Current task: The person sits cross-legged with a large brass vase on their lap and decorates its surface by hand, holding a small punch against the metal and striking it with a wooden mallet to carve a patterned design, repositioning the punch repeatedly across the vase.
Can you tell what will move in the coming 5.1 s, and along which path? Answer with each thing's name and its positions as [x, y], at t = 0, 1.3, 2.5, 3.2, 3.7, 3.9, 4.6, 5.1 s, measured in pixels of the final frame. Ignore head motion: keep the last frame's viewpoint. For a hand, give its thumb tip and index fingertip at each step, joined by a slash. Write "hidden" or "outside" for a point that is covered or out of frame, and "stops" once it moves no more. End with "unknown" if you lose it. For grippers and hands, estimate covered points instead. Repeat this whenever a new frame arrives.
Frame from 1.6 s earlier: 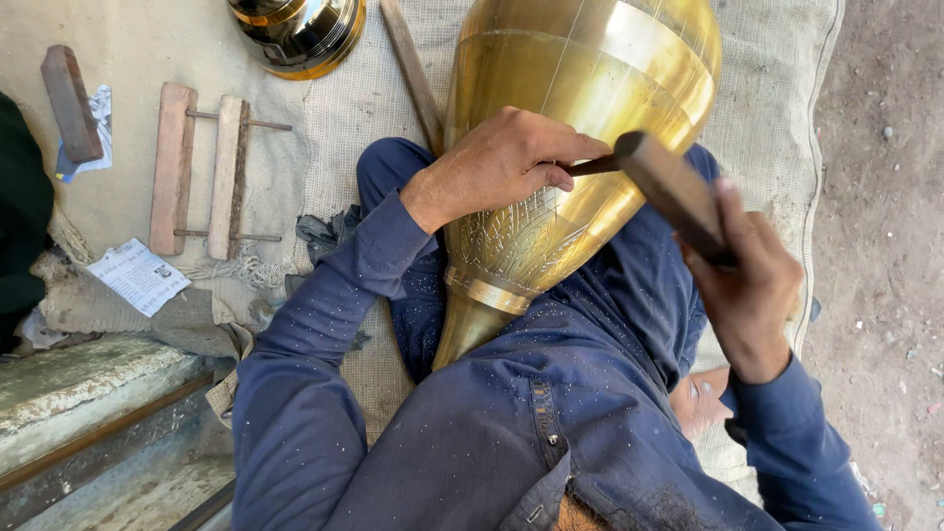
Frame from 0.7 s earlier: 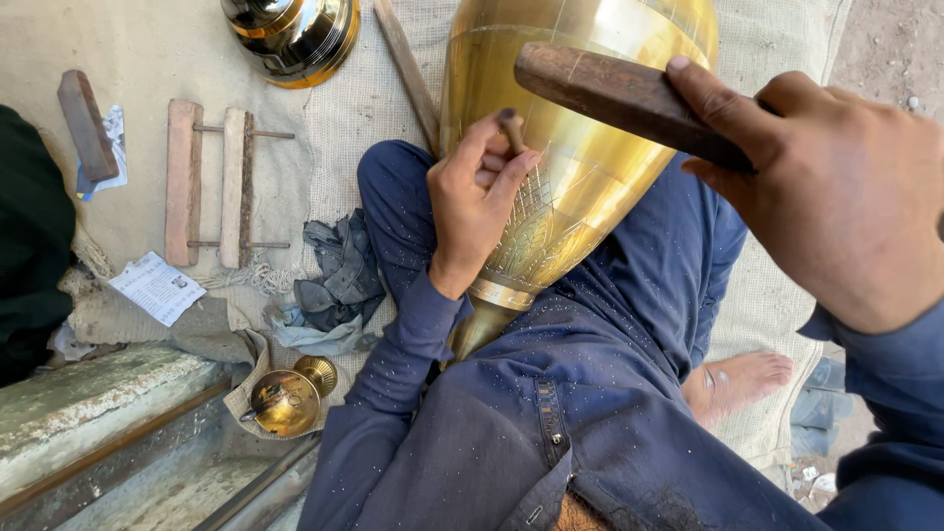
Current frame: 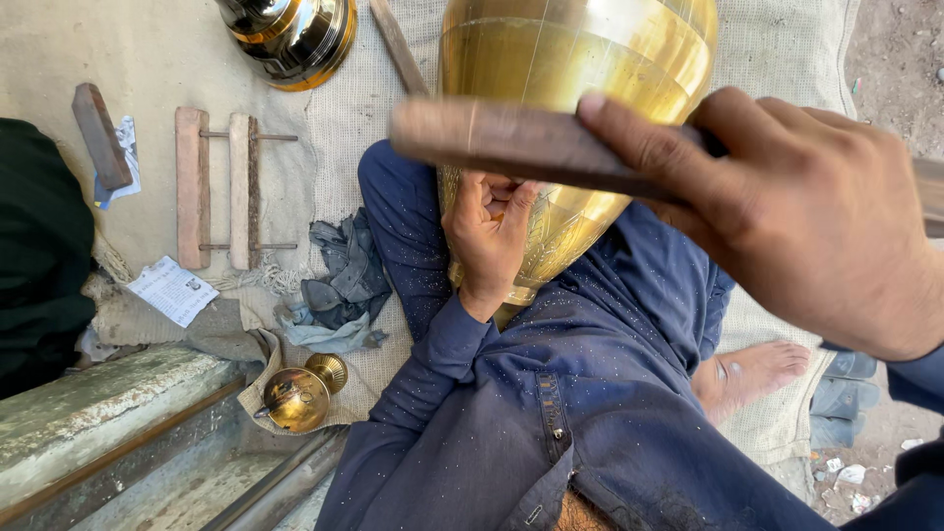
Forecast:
small metal punch: hidden [596, 179] hidden [580, 159] [595, 174] [586, 155] [496, 149] [522, 135]
dark wooden mallet stick: [590, 153] [692, 205] [592, 142] [702, 168] [762, 207] [766, 161] [581, 81] [637, 105]
left hand: [533, 180]/[508, 160] [584, 199]/[619, 159] [534, 169]/[511, 157] [571, 188]/[591, 134] [575, 194]/[616, 153] [573, 186]/[598, 132] [528, 155]/[486, 123] [543, 155]/[514, 109]
right hand: [641, 220]/[602, 126] [681, 263]/[734, 194] [656, 174]/[591, 91] [705, 259]/[742, 154] [697, 247]/[751, 207] [694, 236]/[749, 158] [647, 153]/[611, 49] [684, 163]/[638, 63]

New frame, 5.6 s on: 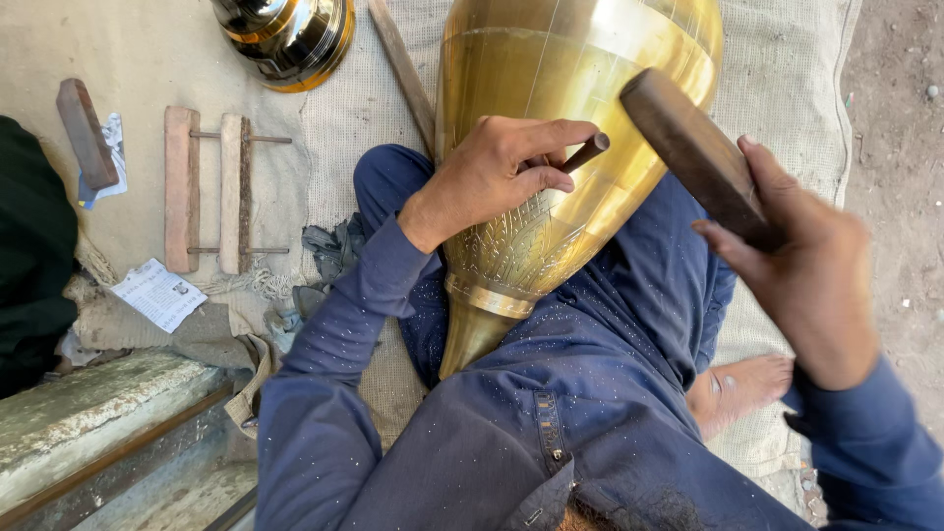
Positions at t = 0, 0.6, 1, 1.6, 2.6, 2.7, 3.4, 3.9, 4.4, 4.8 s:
small metal punch: [583, 155] [584, 157] [499, 139] [507, 136] [594, 158] [594, 160] [546, 122] [443, 91] [397, 93] [418, 85]
dark wooden mallet stick: [705, 162] [788, 163] [683, 134] [587, 68] [783, 202] [735, 191] [717, 61] [728, 65] [737, 169] hidden
left hand: [573, 184]/[600, 126] [573, 184]/[599, 131] [527, 153]/[493, 114] [535, 149]/[504, 114] [576, 173]/[622, 133] [573, 179]/[619, 137] [552, 154]/[548, 95] [471, 104]/[443, 62] [405, 63]/[420, 62] [429, 64]/[439, 63]
right hand: [695, 232]/[745, 135] [696, 228]/[749, 171] [686, 174]/[687, 84] [649, 80]/[589, 10] [693, 236]/[756, 198] [692, 238]/[755, 196] [716, 150]/[745, 47] [722, 140]/[772, 43] [743, 184]/[746, 185] outside

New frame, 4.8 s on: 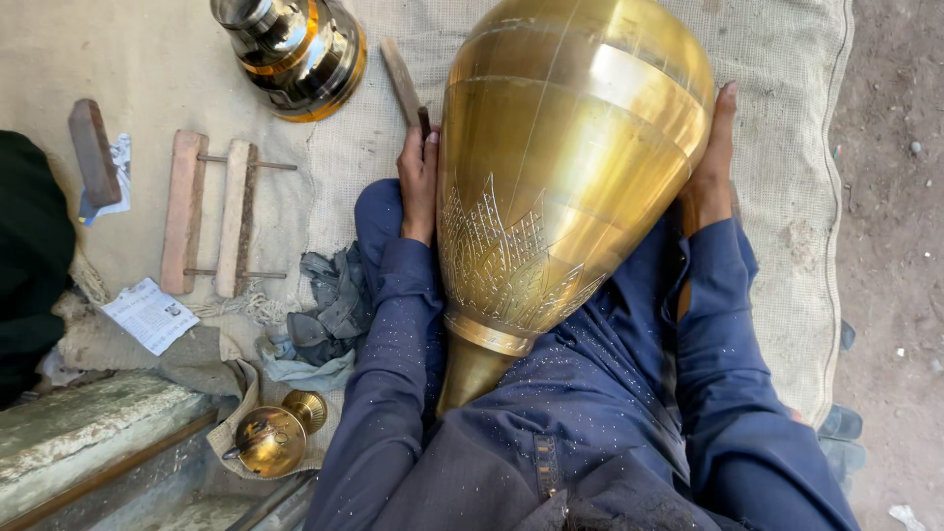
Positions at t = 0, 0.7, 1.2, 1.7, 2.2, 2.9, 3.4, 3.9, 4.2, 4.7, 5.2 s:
small metal punch: [425, 122] [424, 124] [563, 280] [673, 230] [608, 225] [602, 221] [606, 225] [604, 237] [602, 246] [603, 256] [604, 259]
left hand: [436, 104]/[445, 103] [419, 121]/[421, 98] [549, 285]/[539, 266] [559, 285]/[561, 253] stops
right hand: [744, 44]/[668, 33] [724, 90]/[729, 57] [545, 289]/[541, 267] [658, 224]/[651, 213] [586, 219]/[594, 204] [580, 211]/[600, 201] [580, 221]/[601, 209] [579, 234]/[600, 222] [580, 245]/[597, 231] [581, 259]/[600, 234] [581, 264]/[599, 240]

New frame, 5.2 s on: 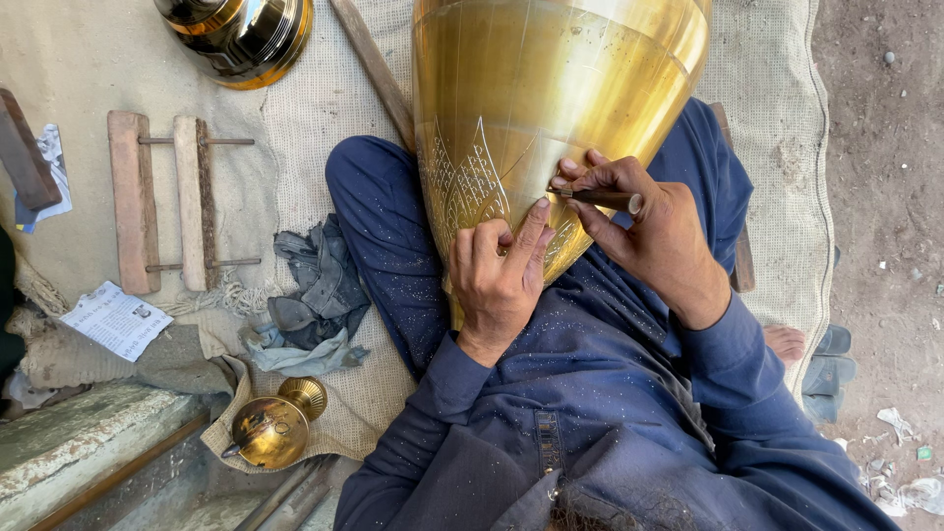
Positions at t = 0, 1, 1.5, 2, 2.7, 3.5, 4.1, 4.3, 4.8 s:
small metal punch: [597, 198] [618, 186] [617, 187] [610, 198] [622, 187] [604, 210] [586, 226] [583, 229] [577, 234]
left hand: [552, 236]/[548, 201] [530, 234]/[525, 202] stops
right hand: [574, 206]/[590, 178] [592, 175]/[607, 163] [593, 174]/[604, 164] [585, 186]/[601, 173] [590, 168]/[611, 170] [574, 187]/[593, 194] [557, 201]/[576, 208] [554, 203]/[572, 210] [548, 208]/[564, 215]

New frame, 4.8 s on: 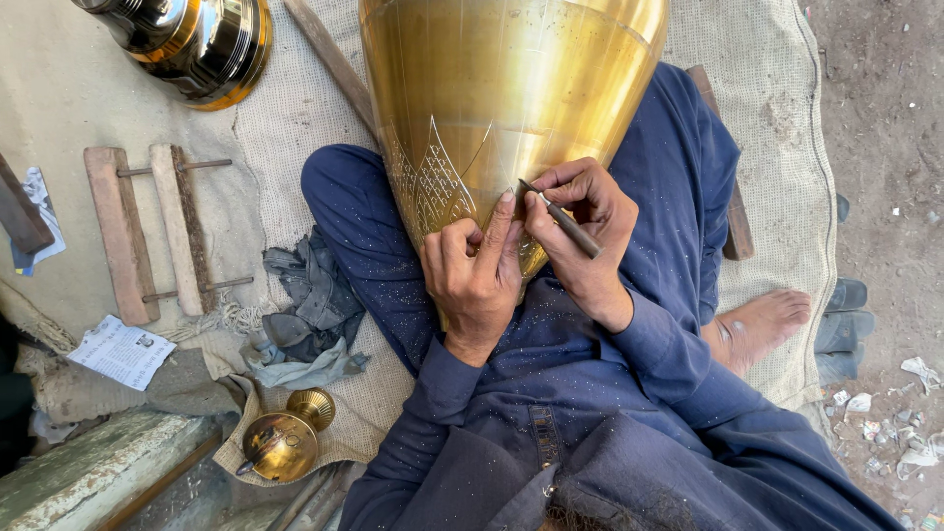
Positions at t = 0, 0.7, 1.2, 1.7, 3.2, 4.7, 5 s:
small metal punch: [562, 220] [547, 253] [379, 129] [411, 92] [494, 45] [492, 60] [495, 69]
dark wooden mallet stick: [737, 209] [737, 209] [729, 191] [802, 79] outside outside [573, 3]
left hand: [515, 226]/[512, 194] [547, 258]/[545, 240] [403, 133]/[373, 100] [434, 105]/[401, 56] [513, 75]/outside [515, 87]/[484, 19] [515, 93]/[484, 29]
right hand: [530, 197]/[547, 201] [555, 274]/[564, 246] [706, 173]/[740, 154] [735, 130]/[766, 125] [657, 37]/outside [638, 46]/outside [641, 49]/outside

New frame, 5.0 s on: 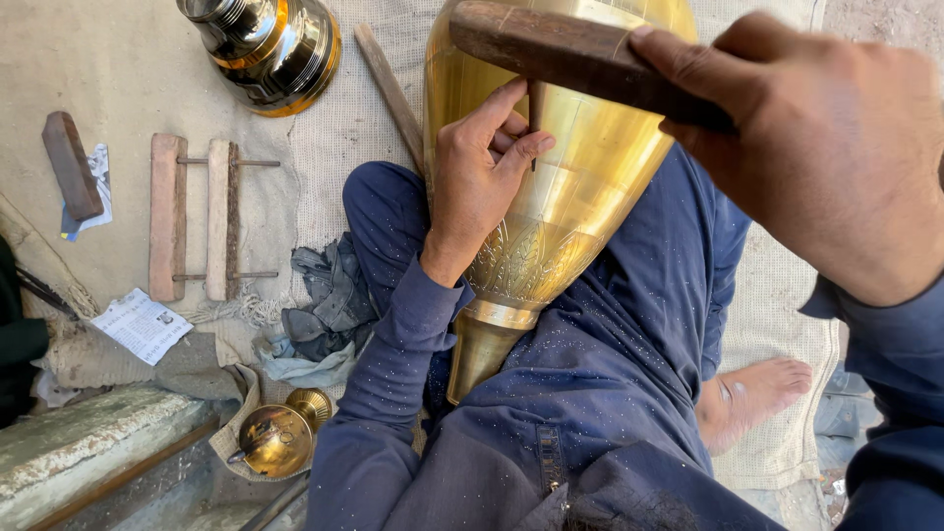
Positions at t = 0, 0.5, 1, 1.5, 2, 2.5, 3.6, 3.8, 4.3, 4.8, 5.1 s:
small metal punch: [535, 115] [533, 115] [535, 124] [532, 125] [531, 135] [529, 135] [529, 151] [530, 153] stops
dark wooden mallet stick: [619, 66] [629, 54] [614, 81] [616, 58] [608, 92] [608, 70] [598, 104] [595, 107] [591, 89] [595, 124] [594, 98]
left hand: [551, 137]/[531, 79] [550, 143]/[530, 84] [550, 146]/[532, 89] [550, 151]/[530, 95] [547, 157]/[525, 104] [546, 161]/[524, 111] [547, 167]/[525, 119] [548, 169]/[524, 121] [548, 173]/[523, 126] stops
right hand: [670, 113]/[658, 25] [660, 114]/[638, 21] [661, 122]/[641, 38] [649, 132]/[632, 38] [649, 135]/[625, 50] [641, 136]/[627, 54] [629, 143]/[610, 65] [631, 145]/[614, 68] [627, 149]/[611, 72] [631, 164]/[614, 87] [630, 167]/[608, 87]

